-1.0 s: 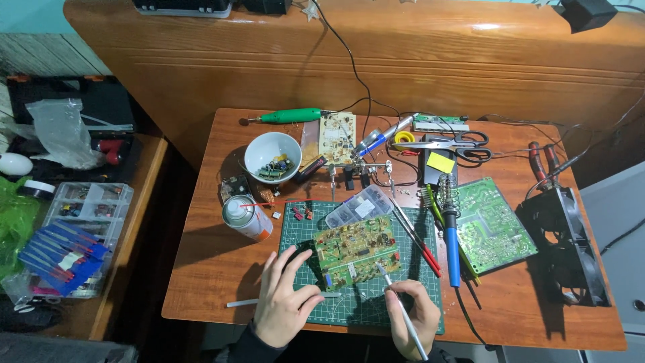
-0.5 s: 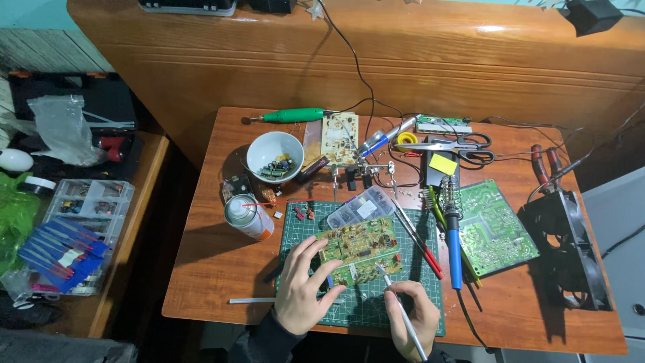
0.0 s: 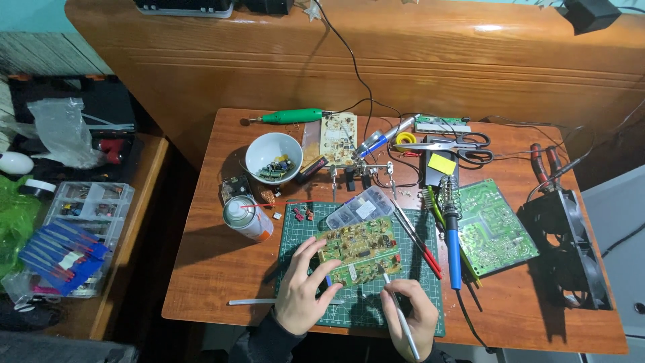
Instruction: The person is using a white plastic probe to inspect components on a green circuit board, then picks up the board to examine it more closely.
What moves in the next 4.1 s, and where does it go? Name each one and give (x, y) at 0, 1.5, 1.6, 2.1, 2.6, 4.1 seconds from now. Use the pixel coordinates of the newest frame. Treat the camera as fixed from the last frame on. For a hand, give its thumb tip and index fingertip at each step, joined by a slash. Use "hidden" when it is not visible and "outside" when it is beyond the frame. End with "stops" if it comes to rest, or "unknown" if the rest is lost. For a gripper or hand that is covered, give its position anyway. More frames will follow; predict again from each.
black tweezers: hidden (291, 261) (291, 261) (297, 271) (333, 267) (339, 273)
left hand: (340, 283)/(338, 264) (296, 258)/(291, 255) (297, 259)/(289, 252) (307, 272)/(300, 261) (327, 269)/(337, 269) (339, 271)/(345, 266)

